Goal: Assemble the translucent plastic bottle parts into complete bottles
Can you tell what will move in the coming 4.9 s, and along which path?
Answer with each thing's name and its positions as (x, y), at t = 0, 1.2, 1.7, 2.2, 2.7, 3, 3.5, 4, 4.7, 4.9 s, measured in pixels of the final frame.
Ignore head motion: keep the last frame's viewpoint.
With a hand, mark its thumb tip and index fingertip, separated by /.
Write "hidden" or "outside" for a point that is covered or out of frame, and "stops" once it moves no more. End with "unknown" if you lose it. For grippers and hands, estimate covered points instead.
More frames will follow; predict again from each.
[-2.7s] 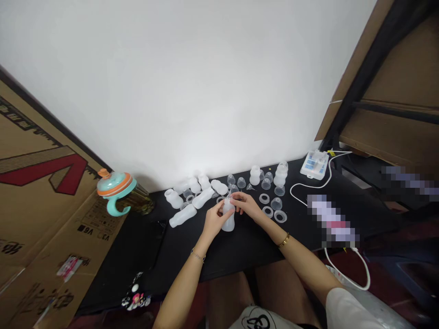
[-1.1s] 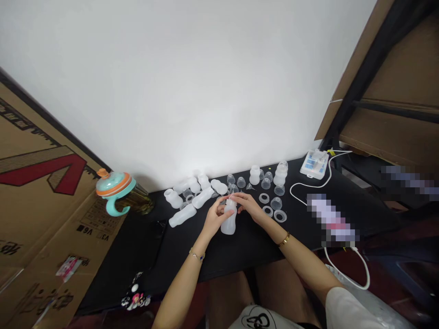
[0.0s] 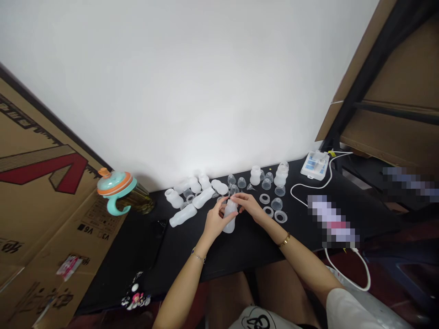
translucent baby bottle with nipple collar: (230, 216) (229, 212) (228, 210) (227, 208) (227, 207) (228, 208) (228, 210) stops

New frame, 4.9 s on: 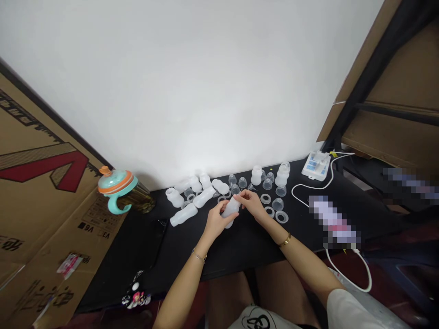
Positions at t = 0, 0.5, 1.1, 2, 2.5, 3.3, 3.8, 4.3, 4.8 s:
right hand: (234, 196)/(239, 200) (234, 195)/(240, 201) (233, 196)/(237, 199) (232, 201)/(230, 198) (232, 201)/(231, 199) (232, 200)/(230, 199) (231, 202)/(230, 195) (229, 205)/(228, 195) (236, 196)/(233, 189)

